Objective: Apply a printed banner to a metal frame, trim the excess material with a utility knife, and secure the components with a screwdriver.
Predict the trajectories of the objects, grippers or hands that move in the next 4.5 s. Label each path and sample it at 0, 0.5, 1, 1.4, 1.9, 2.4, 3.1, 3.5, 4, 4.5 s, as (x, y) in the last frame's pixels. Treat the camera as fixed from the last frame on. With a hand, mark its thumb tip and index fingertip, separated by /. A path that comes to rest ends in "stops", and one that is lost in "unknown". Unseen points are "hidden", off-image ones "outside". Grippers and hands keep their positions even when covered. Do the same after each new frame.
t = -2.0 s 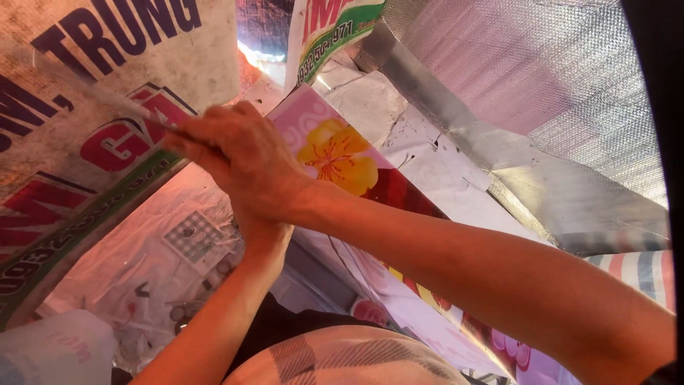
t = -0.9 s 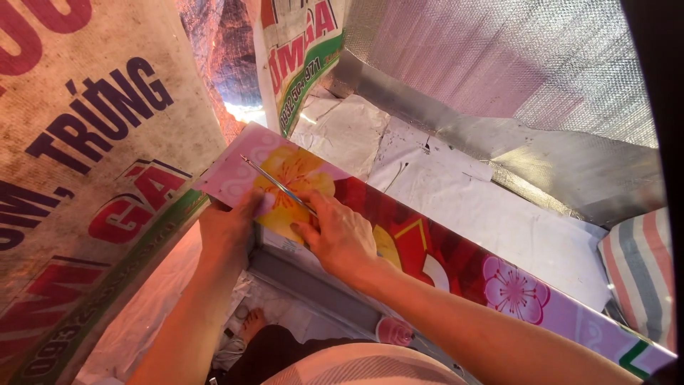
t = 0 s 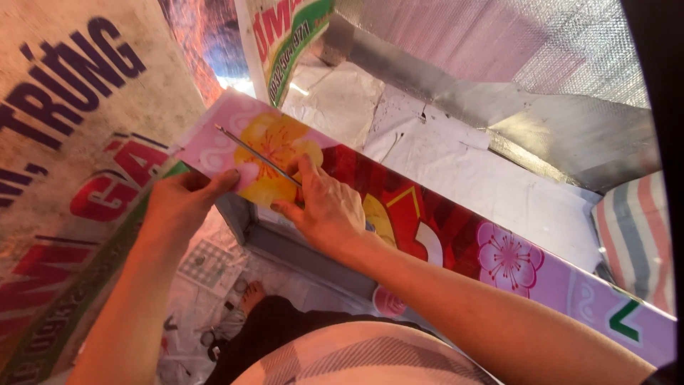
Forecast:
screwdriver with blue and orange handle: (291, 179) (289, 180) (290, 183) (288, 180) (286, 181) (282, 178) (278, 178) (279, 180) (279, 181) (274, 171)
long pink and red floral printed banner: (406, 219) (394, 216) (381, 212) (385, 212) (386, 216) (388, 215) (386, 214) (387, 214) (385, 215) (380, 212)
left hand: (240, 173)/(221, 186) (260, 185)/(247, 160) (238, 186)/(230, 183) (191, 197)/(186, 171) (212, 147)/(205, 134) (228, 164)/(225, 151) (235, 162)/(228, 157) (238, 166)/(235, 162) (220, 168)/(221, 161) (220, 172)/(199, 152)
right hand: (277, 203)/(289, 174) (277, 202)/(279, 168) (274, 201)/(277, 172) (274, 200)/(283, 172) (272, 201)/(276, 171) (269, 199)/(274, 168) (267, 200)/(271, 168) (267, 201)/(274, 172) (267, 201)/(273, 171) (257, 187)/(269, 182)

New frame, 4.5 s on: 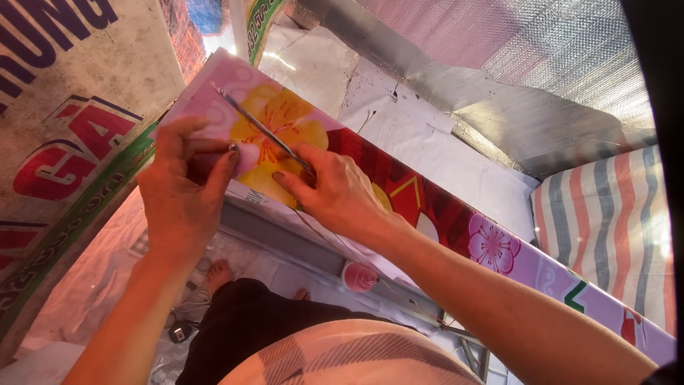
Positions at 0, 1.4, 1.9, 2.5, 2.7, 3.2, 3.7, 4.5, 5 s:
screwdriver with blue and orange handle: (293, 155) (281, 140) (276, 135) (279, 136) (280, 135) (276, 129) (268, 126) (259, 120) (259, 125)
long pink and red floral printed banner: (406, 205) (389, 187) (373, 175) (359, 196) (360, 197) (358, 190) (363, 191) (356, 185) (351, 186)
left hand: (230, 153)/(208, 129) (233, 136)/(225, 142) (225, 144)/(230, 153) (239, 150)/(228, 129) (254, 163)/(240, 132) (241, 151)/(231, 137) (213, 146)/(216, 141) (208, 146)/(210, 144) (210, 140)/(217, 144)
right hand: (275, 173)/(284, 167) (238, 132)/(245, 141) (230, 131)/(243, 143) (237, 127)/(254, 143) (242, 137)/(258, 146) (234, 134)/(256, 144) (225, 132)/(247, 141) (219, 131)/(241, 141) (209, 128)/(230, 142)

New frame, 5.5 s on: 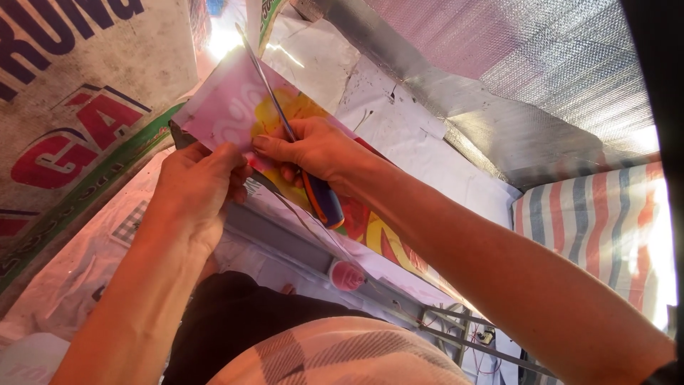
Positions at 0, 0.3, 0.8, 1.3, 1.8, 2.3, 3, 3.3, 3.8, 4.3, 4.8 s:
screwdriver with blue and orange handle: (295, 144) (296, 143) (301, 148) (303, 151) (309, 146) (306, 150) (309, 157) (308, 153) (310, 156) (311, 160) (390, 182)
long pink and red floral printed banner: (381, 212) (382, 210) (384, 215) (387, 218) (389, 219) (395, 215) (401, 206) (399, 204) (404, 211) (413, 215) (429, 239)
left hand: (244, 154)/(246, 155) (246, 154)/(246, 157) (251, 155)/(256, 155) (251, 161)/(259, 159) (337, 209)/(267, 142) (301, 186)/(257, 151) (237, 162)/(238, 172) (242, 163)/(229, 165) (286, 169)/(281, 166) (285, 164)/(273, 167) (280, 169)/(274, 167)
right hand: (247, 142)/(259, 153) (250, 144)/(262, 152) (256, 147)/(266, 153) (257, 150)/(268, 157) (270, 149)/(276, 160) (265, 156)/(282, 165) (276, 157)/(284, 160) (280, 158)/(283, 153) (282, 158)/(288, 161) (291, 165)/(286, 152) (381, 143)/(356, 147)

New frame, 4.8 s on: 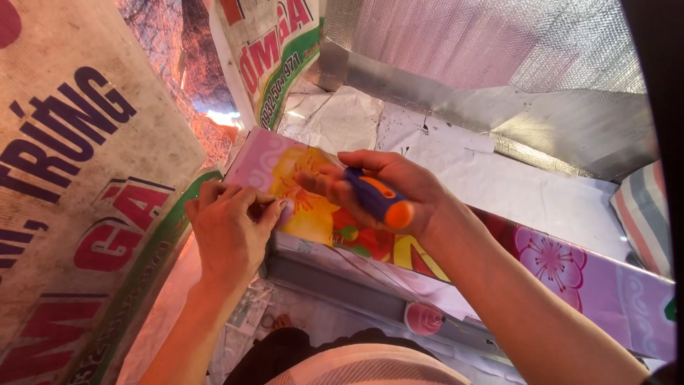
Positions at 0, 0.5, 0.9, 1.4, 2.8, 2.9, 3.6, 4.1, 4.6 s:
screwdriver with blue and orange handle: (358, 186) (376, 152) (355, 113) (334, 136) (285, 157) (277, 160) (243, 121) (212, 145) (218, 128)
left hand: (278, 205)/(269, 204) (277, 203)/(266, 200) (276, 207)/(263, 201) (276, 206)/(263, 200) (254, 204)/(243, 198) (253, 204)/(243, 197) (253, 203)/(243, 197) (253, 204)/(243, 204) (253, 205)/(250, 198)
right hand: (336, 153)/(317, 164) (364, 129)/(346, 128) (450, 26)/(295, 82) (327, 97)/(298, 142) (252, 158)/(288, 195) (242, 159)/(281, 199) (214, 126)/(244, 140) (188, 158)/(213, 155) (198, 144)/(224, 138)

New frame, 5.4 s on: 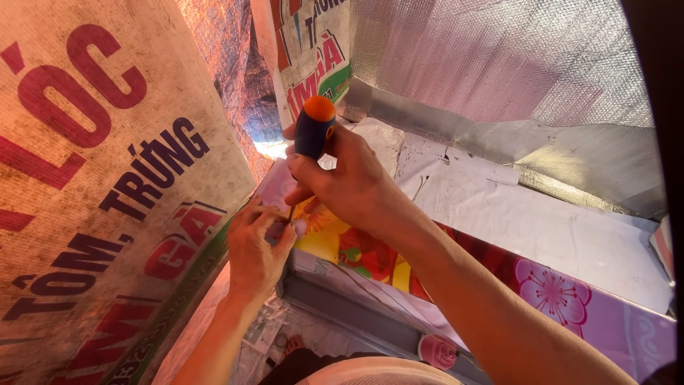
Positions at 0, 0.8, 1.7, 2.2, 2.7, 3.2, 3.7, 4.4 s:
screwdriver with blue and orange handle: (307, 152) (305, 155) (291, 156) (299, 150) (300, 154) (308, 158) (304, 158) (292, 163)
right hand: (289, 155)/(287, 138) (280, 159)/(301, 140) (278, 160)/(285, 129) (286, 137)/(289, 120) (278, 141)/(304, 128) (284, 138)/(317, 126) (282, 147)/(302, 109) (286, 164)/(297, 126)

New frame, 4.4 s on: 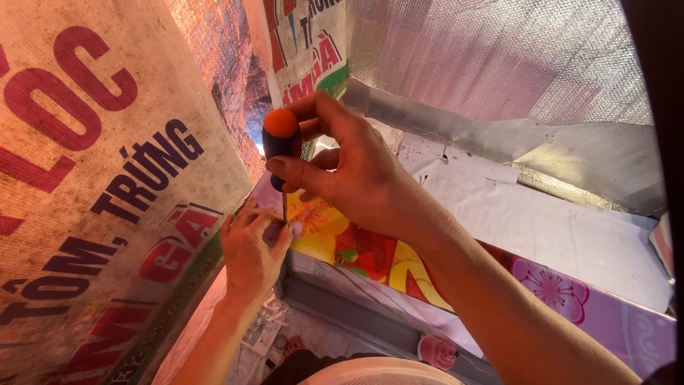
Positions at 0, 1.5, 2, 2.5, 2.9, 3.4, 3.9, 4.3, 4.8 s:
screwdriver with blue and orange handle: (282, 164) (308, 183) (309, 181) (307, 175) (296, 172) (287, 170) (293, 170) (274, 178) (285, 170)
right hand: (275, 164)/(287, 125) (291, 176)/(278, 147) (290, 178)/(284, 148) (282, 167)/(294, 147) (275, 168)/(280, 139) (274, 162)/(281, 128) (264, 162)/(291, 139) (252, 177)/(252, 140) (261, 164)/(262, 132)

